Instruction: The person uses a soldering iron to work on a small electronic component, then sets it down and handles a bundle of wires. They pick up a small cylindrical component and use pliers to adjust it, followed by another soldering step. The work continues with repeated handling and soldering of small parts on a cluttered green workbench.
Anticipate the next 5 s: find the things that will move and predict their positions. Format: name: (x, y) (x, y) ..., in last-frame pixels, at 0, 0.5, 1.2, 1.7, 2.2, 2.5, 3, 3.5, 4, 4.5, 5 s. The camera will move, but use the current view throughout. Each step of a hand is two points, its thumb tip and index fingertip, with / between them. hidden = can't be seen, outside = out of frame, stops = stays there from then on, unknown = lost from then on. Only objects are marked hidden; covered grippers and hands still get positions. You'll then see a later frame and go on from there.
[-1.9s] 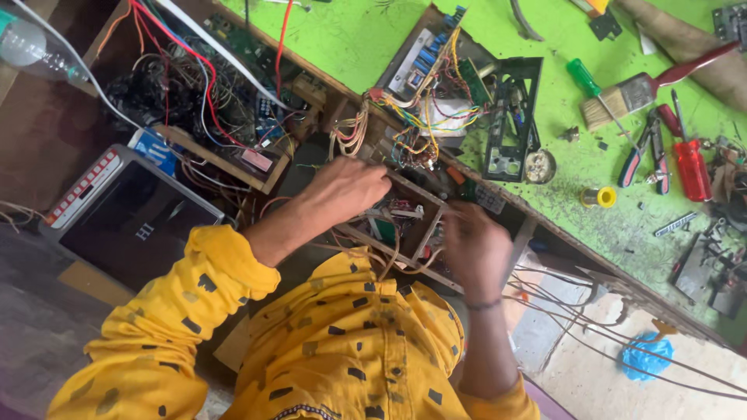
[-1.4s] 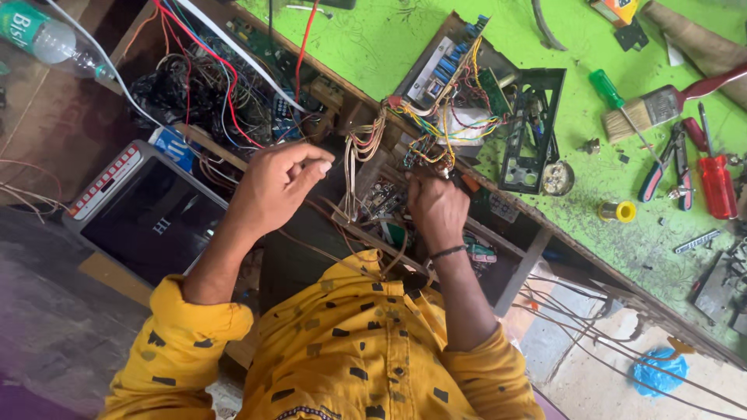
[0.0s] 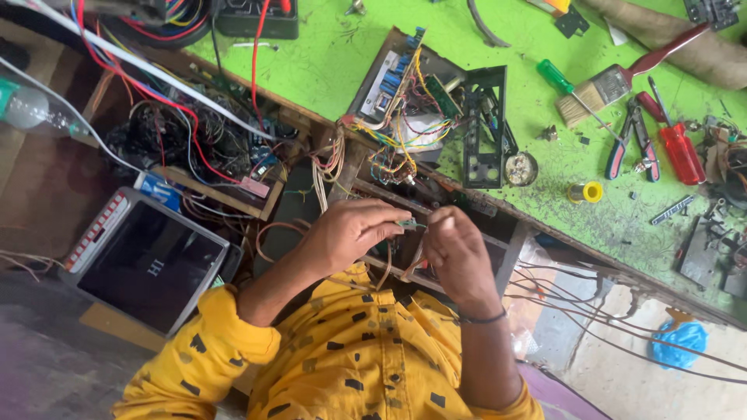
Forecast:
left hand: (399, 234)/(408, 213) (398, 223)/(395, 211) (386, 209)/(383, 209) (388, 221)/(383, 218) (393, 231)/(386, 227) (392, 228)/(387, 224) (390, 215)/(387, 212) (389, 218)/(388, 216) (393, 212)/(391, 213) (394, 222)/(392, 224) (399, 233)/(403, 228)
right hand: (448, 221)/(438, 224) (416, 217)/(414, 211) (407, 236)/(408, 213) (394, 243)/(400, 233) (400, 240)/(404, 237) (401, 233)/(413, 234) (425, 220)/(401, 237) (408, 231)/(416, 221) (402, 258)/(412, 263) (412, 247)/(414, 245) (413, 233)/(414, 228)

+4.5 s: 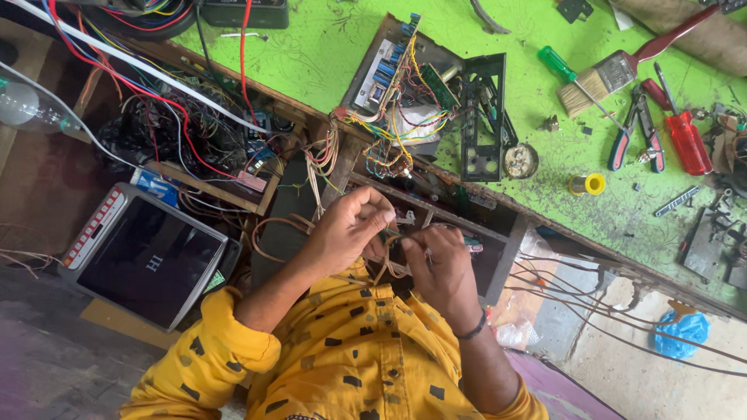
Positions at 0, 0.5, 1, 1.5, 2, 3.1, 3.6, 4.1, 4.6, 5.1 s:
left hand: (391, 217)/(389, 218) (396, 228)/(400, 223) (395, 231)/(401, 226) (391, 234)/(394, 231) (389, 244)/(391, 240) (382, 241)/(372, 189) (393, 244)/(390, 217) (389, 243)/(385, 219) stops
right hand: (409, 242)/(412, 240) (410, 228)/(412, 222) (404, 238)/(404, 233) (397, 241)/(397, 236) (412, 256)/(396, 237) (483, 113)/(521, 93) (491, 127)/(513, 122) (488, 134)/(509, 132) stops

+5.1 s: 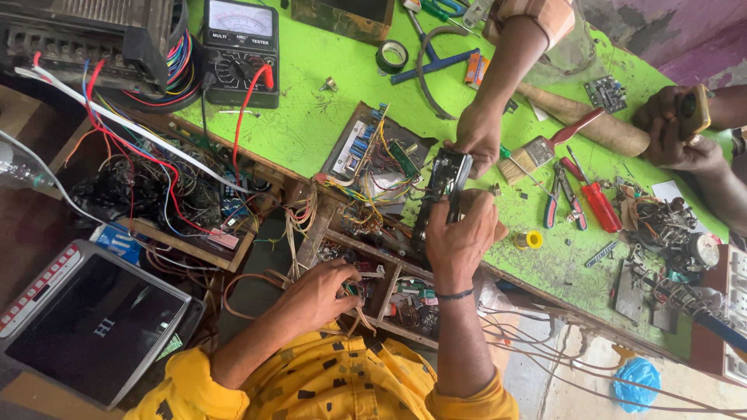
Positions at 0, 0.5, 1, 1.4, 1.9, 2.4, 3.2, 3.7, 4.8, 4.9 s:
left hand: (363, 300)/(357, 280) (355, 296)/(358, 280) (356, 292)/(357, 277) (361, 283)/(358, 277) (369, 276)/(363, 279) (365, 276)/(360, 276) (361, 290)/(371, 258) (358, 290)/(375, 247) (362, 290)/(360, 250) (359, 295)/(360, 253)
right hand: (444, 202)/(462, 200) (441, 198)/(462, 196) (362, 308)/(369, 291) (367, 299)/(369, 293) (373, 282)/(372, 292) (371, 288)/(376, 306) (369, 299)/(360, 282) (357, 290)/(360, 278) (362, 274)/(366, 270) (362, 280)/(369, 277)

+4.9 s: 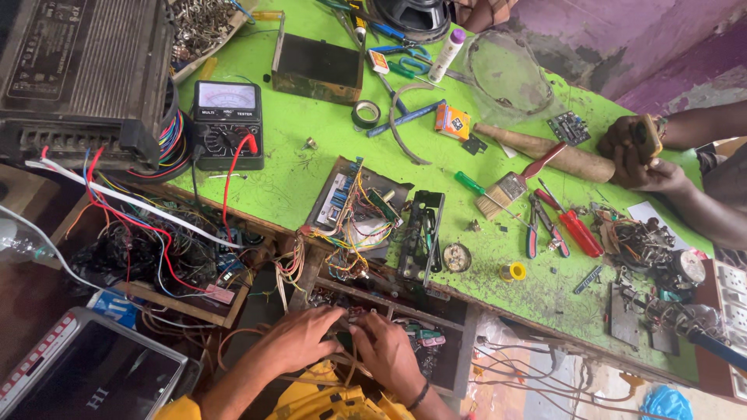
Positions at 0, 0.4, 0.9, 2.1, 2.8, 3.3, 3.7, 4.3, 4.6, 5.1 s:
brown cable with small component at its end: (348, 355) (345, 355) (346, 348) (305, 350) (340, 355) stops
black plastic front panel: (421, 237) (421, 237) (421, 237) (421, 237) (433, 217) (422, 237) (423, 238) (424, 248) stops
small green circuit board with potentiometer: (383, 205) (383, 205) (383, 205) (383, 205) hidden hidden (412, 196) (417, 212) stops
left hand: (350, 347)/(349, 302) (333, 366)/(334, 332) (344, 317)/(347, 307) (295, 336)/(293, 306) (421, 187)/(428, 167) (439, 173)/(436, 172) (441, 213)/(439, 189) (433, 226)/(443, 204) (432, 225)/(444, 199) (428, 224)/(438, 198)
right hand: (354, 330)/(361, 326) (363, 338)/(369, 334) (374, 341)/(377, 337) (327, 346)/(332, 328) (433, 215)/(456, 213) (425, 249)/(458, 234) (420, 255)/(460, 232) (438, 217)/(441, 215) (431, 220)/(435, 215) (428, 214)/(435, 212)

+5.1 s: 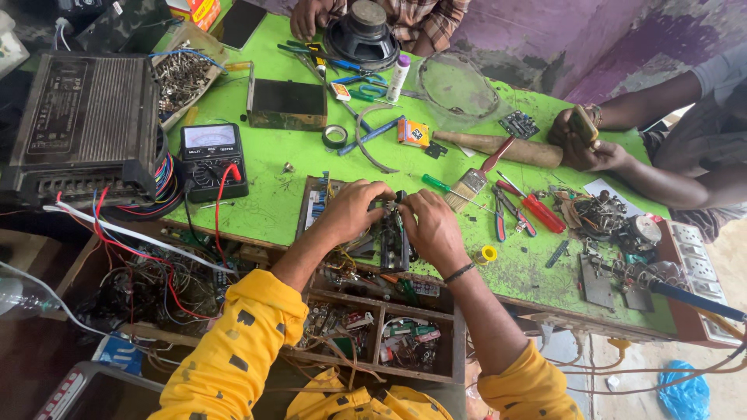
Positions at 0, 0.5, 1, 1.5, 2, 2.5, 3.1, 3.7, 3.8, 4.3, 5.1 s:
left hand: (397, 210)/(401, 187) (406, 214)/(404, 182) (407, 212)/(406, 181) (406, 212)/(404, 177) (407, 215)/(404, 181) (391, 210)/(395, 189) (384, 207)/(383, 196) (396, 187)/(398, 184) stops
right hand: (396, 202)/(402, 200) (396, 198)/(403, 195) (398, 199)/(405, 197) (398, 200)/(404, 198) (398, 201)/(404, 198) (458, 278)/(459, 276) (555, 320)/(583, 315) (545, 313)/(576, 304) stops

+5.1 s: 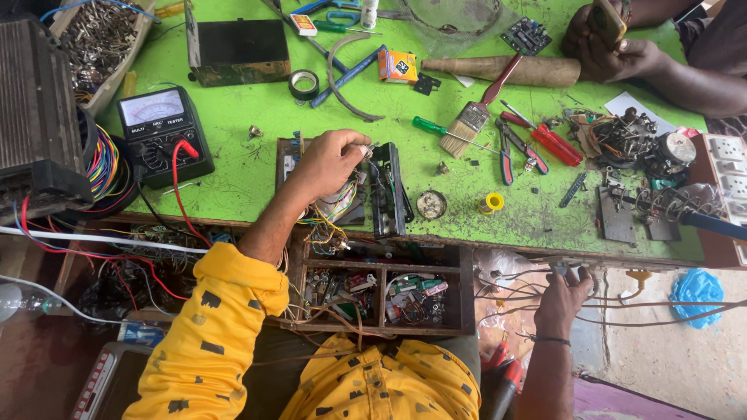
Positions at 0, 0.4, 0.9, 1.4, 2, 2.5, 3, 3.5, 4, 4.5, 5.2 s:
brown cable with small component at its end: (342, 317) (342, 317) (342, 317) (342, 317) (342, 317) (342, 317) (342, 317) (342, 317) (342, 317) (353, 327) (355, 335)
small green circuit board with potentiometer: (362, 156) (364, 157) (370, 158) (368, 165) (376, 176) (378, 177) (372, 180) (343, 169) stops
left hand: (375, 142)/(378, 135) (375, 145)/(376, 139) (383, 165)/(385, 141) (383, 179)/(388, 149) (390, 173)/(391, 164) (398, 182)/(391, 162) (382, 177)/(381, 168) (299, 320)/(307, 296) (363, 314)/(366, 292) (368, 332)/(374, 316) (371, 342)/(373, 322)
right hand: (556, 259)/(590, 246) (555, 259)/(595, 245) (560, 256)/(604, 250) (386, 177)/(378, 152) (376, 170)/(379, 157) (379, 168)/(385, 156) (390, 182)/(395, 168) (543, 166)/(544, 160) (530, 185)/(525, 193) (379, 328)/(376, 326) (495, 148)/(520, 133)

